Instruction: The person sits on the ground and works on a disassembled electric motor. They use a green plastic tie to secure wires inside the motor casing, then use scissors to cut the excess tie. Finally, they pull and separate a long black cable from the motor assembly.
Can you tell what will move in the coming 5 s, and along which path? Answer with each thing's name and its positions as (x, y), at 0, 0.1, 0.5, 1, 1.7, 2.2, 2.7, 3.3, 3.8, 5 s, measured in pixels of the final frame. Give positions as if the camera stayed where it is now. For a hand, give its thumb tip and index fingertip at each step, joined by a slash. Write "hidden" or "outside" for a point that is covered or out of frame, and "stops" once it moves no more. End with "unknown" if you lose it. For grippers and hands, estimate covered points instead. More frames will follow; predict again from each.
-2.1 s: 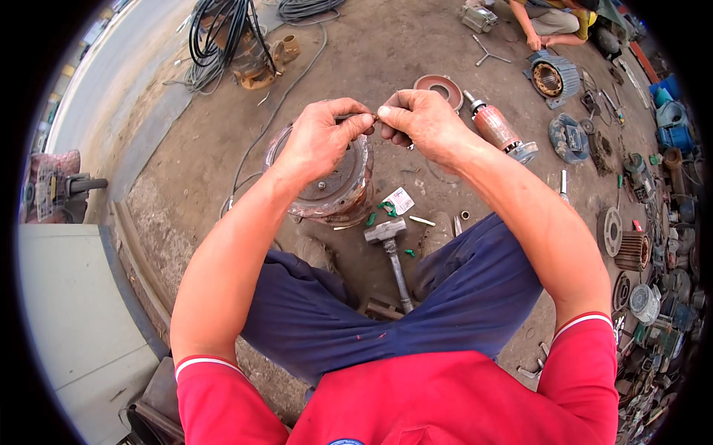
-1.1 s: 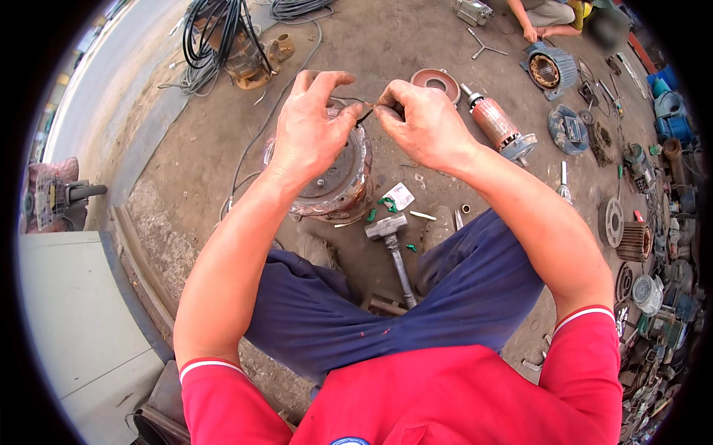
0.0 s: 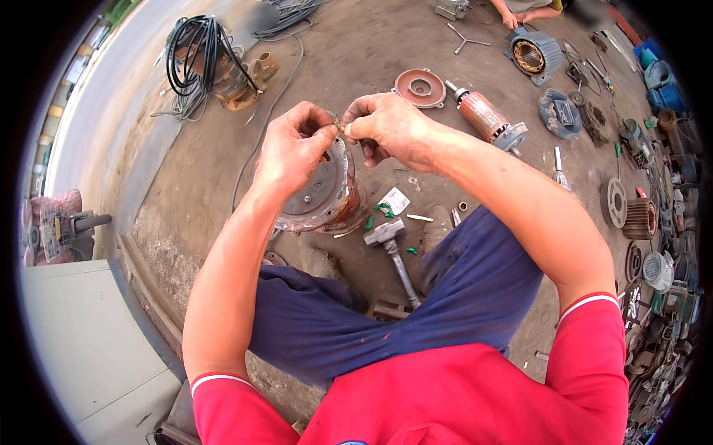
thin black motor lead wires: (338, 129) (345, 124) (325, 138) (326, 129) (317, 123) (318, 131) (319, 139) (350, 124) (326, 145) (329, 136)
left hand: (332, 130)/(330, 124) (336, 127)/(337, 113) (317, 129)/(310, 131) (324, 126)/(320, 124) (308, 115)/(310, 119) (314, 125)/(317, 130) (321, 127)/(327, 133) (344, 130)/(348, 128) (322, 129)/(329, 132) (324, 128)/(327, 132)
right hand: (348, 132)/(345, 135) (354, 129)/(353, 130) (337, 134)/(333, 131) (337, 125)/(339, 120) (331, 124)/(333, 116) (342, 143)/(340, 135) (334, 145)/(332, 144) (368, 115)/(362, 110) (335, 142)/(335, 145) (360, 124)/(357, 110)

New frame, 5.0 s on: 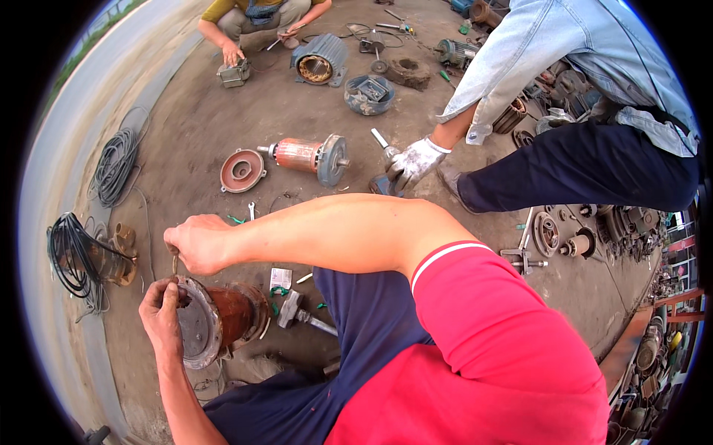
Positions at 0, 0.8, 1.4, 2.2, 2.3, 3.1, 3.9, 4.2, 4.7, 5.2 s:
thin black motor lead wires: (176, 287) (169, 294) (171, 287) (180, 277) (181, 274) (185, 266) stops
small brownish scrap of wire wrapping: (175, 264) (182, 331) hidden hidden hidden hidden hidden hidden hidden hidden
left hand: (169, 284)/(175, 284) (156, 279)/(160, 280) (149, 276)/(151, 277) (157, 272)/(162, 265) (163, 275)/(167, 268) (184, 279)/(186, 274) stops
right hand: (186, 264)/(179, 254) (200, 314)/(193, 313) (231, 205)/(229, 202) (175, 268)/(179, 266) (175, 261)/(179, 260) (175, 256)/(180, 254) (181, 237)/(190, 240) (193, 207)/(190, 200) (186, 261)/(194, 263) (200, 207)/(193, 203)

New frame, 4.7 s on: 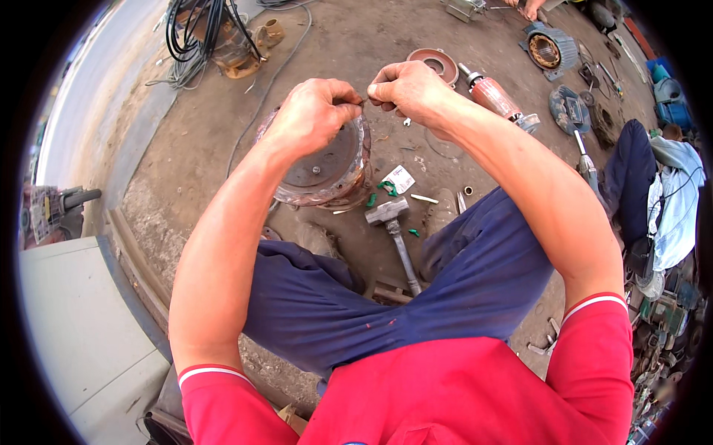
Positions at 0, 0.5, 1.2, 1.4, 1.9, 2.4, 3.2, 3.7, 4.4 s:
thin black motor lead wires: (364, 101) (357, 101) (353, 97) (352, 95) (325, 116) hidden hidden hidden hidden
black lead wires with green-taped tip: hidden hidden (315, 114) (316, 117) (311, 124) (300, 122) (333, 84) (332, 99) (273, 116)
short white insulating sleeve: hidden hidden hidden hidden (297, 127) (286, 120) (272, 83) (411, 208) (411, 208)
left hand: (355, 111)/(353, 104) (348, 108)/(348, 105) (297, 127)/(307, 104) (292, 118)/(297, 105) (299, 136)/(282, 147) (284, 130)/(280, 128) (260, 102)/(264, 104) (336, 95)/(322, 74) (236, 109)/(236, 109)
right hand: (370, 91)/(373, 100) (426, 62)/(415, 53) (382, 75)/(388, 82) (383, 70)/(388, 77) (366, 62)/(368, 69) (302, 115)/(296, 96) (329, 77)/(332, 77) (335, 73)/(336, 74) (473, 225)/(476, 225)

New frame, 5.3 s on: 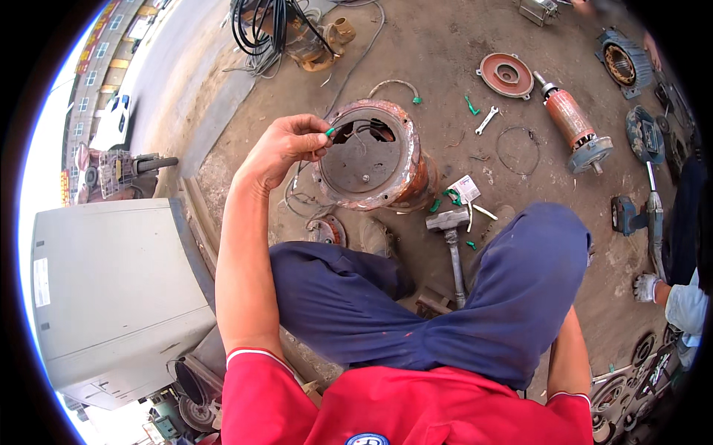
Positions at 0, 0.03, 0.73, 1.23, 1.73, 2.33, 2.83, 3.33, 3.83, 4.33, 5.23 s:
large metal scissors: hidden hidden (405, 200) (387, 170) (383, 174) (462, 92) (538, 65) (494, 115) (476, 122) (455, 127) (457, 133)
black lead wires with green-taped tip: (345, 126) (345, 126) (345, 125) (349, 137) (338, 131) (341, 132) (342, 125) (377, 101) (386, 100) (386, 101) (398, 112)
left hand: (327, 135)/(330, 134) (328, 137)/(331, 135) (328, 138)/(330, 134) (336, 144)/(338, 139) (326, 140)/(328, 137) (300, 165)/(311, 162) (319, 134)/(331, 115) (382, 91)/(384, 94) (389, 96)/(398, 99) (388, 97)/(395, 105) (419, 107)/(407, 117)
right hand: (540, 256)/(548, 246) (549, 247)/(556, 237) (363, 230)/(378, 224) (342, 190)/(357, 193) (347, 197)/(359, 195) (407, 99)/(412, 91) (465, 67)/(469, 47) (474, 138)/(475, 112) (449, 150)/(456, 140) (442, 144)/(446, 120) (446, 153)/(449, 135)

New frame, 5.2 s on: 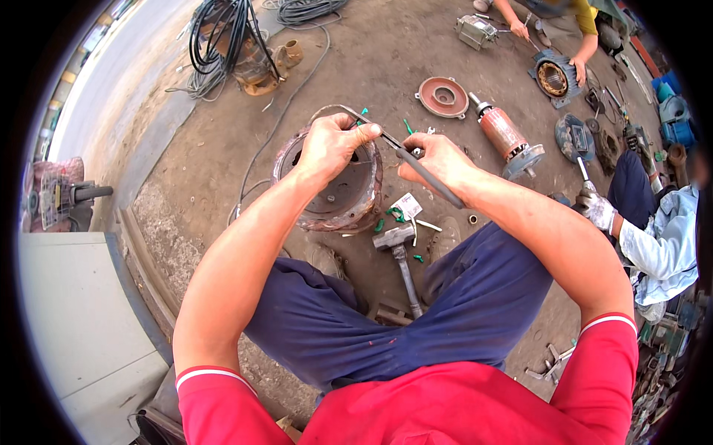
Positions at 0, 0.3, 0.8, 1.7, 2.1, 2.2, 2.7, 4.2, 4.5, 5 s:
large metal scissors: (403, 154) (403, 154) (400, 149) (399, 148) (403, 151) (404, 152) (398, 147) (430, 103) (428, 117) (397, 146)
black lead wires with green-taped tip: (359, 133) (361, 132) (347, 127) (348, 129) (353, 129) (356, 130) (344, 122) (350, 131) (350, 124) (344, 125)
left hand: (379, 129)/(365, 138) (378, 132)/(366, 136) (348, 120)/(351, 124) (375, 125)/(365, 131) (380, 124)/(364, 133) (380, 123)/(364, 134) (351, 119)/(355, 126) (380, 132)/(354, 147) (352, 122)/(353, 128) (347, 124)/(353, 126)
right hand: (406, 170)/(404, 154) (404, 171)/(404, 153) (394, 160)/(400, 139) (401, 169)/(399, 151) (400, 171)/(402, 152) (400, 170)/(402, 152) (398, 159)/(403, 139) (415, 113)/(417, 107) (419, 140)/(417, 127) (393, 157)/(397, 136)

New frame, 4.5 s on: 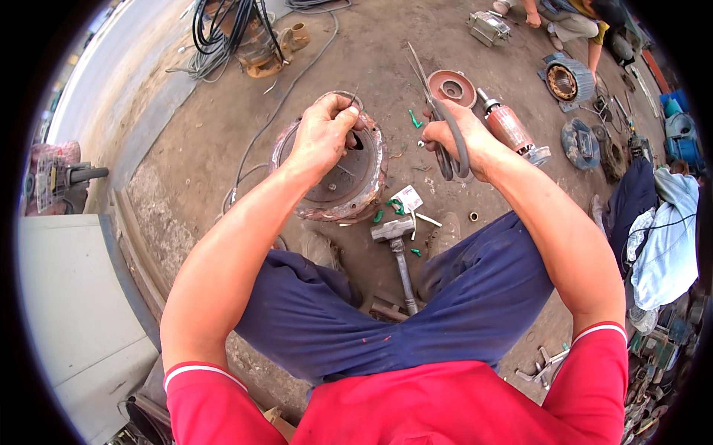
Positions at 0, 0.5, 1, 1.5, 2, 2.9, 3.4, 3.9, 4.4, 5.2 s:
large metal scissors: (436, 109) (402, 137) (405, 144) (463, 85) (443, 98) (438, 109) (437, 109) (448, 115) (437, 142) (436, 144)
black lead wires with green-taped tip: (353, 111) (348, 112) (357, 117) (353, 118) (332, 118) (326, 117) (338, 148) (334, 124) (353, 114) (366, 119)
left hand: (356, 110)/(356, 116) (350, 111)/(356, 114) (379, 115)/(364, 126) (380, 106)/(362, 130) (275, 96)/(278, 82) (327, 113)/(326, 115) (347, 143)/(343, 135) (321, 105)/(342, 91) (366, 99)/(359, 107) (399, 98)/(380, 98)
right hand: (425, 132)/(423, 118) (397, 149)/(403, 127) (409, 159)/(401, 135) (438, 103)/(439, 99) (430, 115)/(429, 110) (424, 128)/(424, 118) (423, 127)/(424, 115) (435, 135)/(436, 120) (435, 160)/(433, 142) (443, 164)/(441, 132)

